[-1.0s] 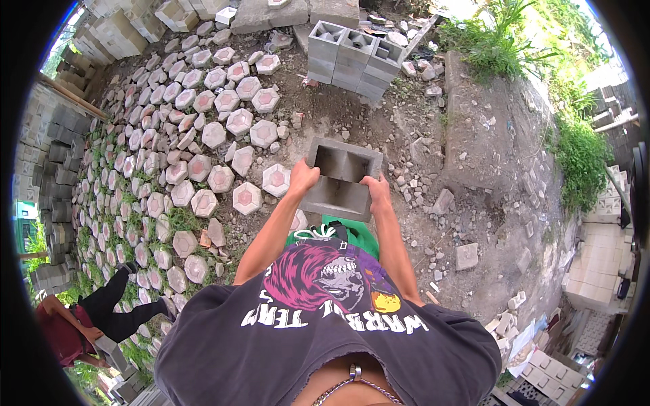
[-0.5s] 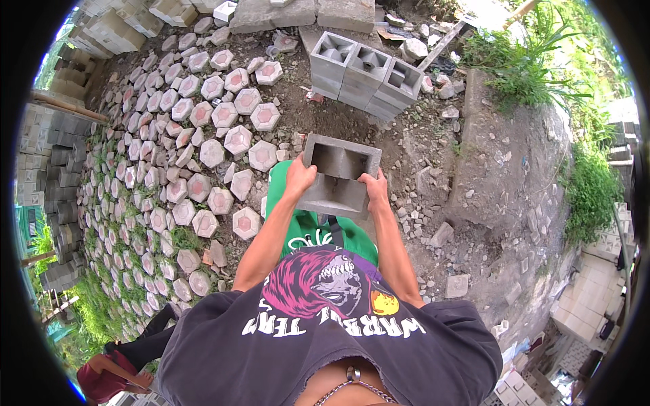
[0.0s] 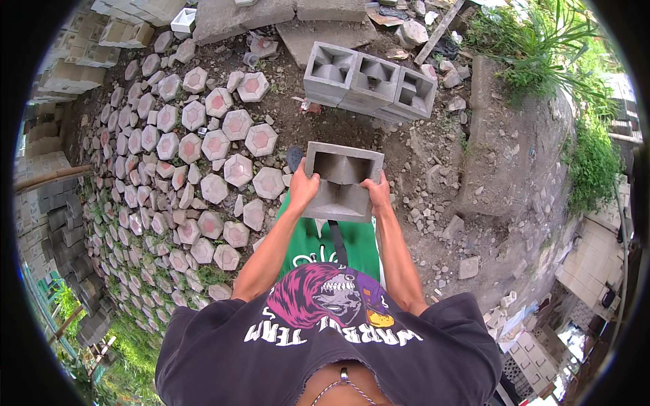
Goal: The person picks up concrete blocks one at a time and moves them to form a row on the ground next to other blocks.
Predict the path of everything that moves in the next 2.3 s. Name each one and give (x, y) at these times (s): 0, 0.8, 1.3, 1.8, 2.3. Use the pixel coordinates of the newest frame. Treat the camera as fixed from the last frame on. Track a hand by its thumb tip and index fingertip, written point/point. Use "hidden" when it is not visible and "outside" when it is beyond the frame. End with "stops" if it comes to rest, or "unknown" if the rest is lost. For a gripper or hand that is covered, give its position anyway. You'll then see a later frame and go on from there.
gray patterned concrete block: (341, 181) (323, 148) (317, 132) (319, 120) (317, 118)
left hand: (316, 174)/(305, 155) (307, 143)/(300, 134) (304, 128)/(301, 119) (305, 115)/(305, 109) (307, 114)/(306, 107)
right hand: (363, 184)/(371, 166) (336, 151)/(343, 145) (328, 133)/(332, 129) (330, 120)/(333, 115) (329, 118)/(334, 114)

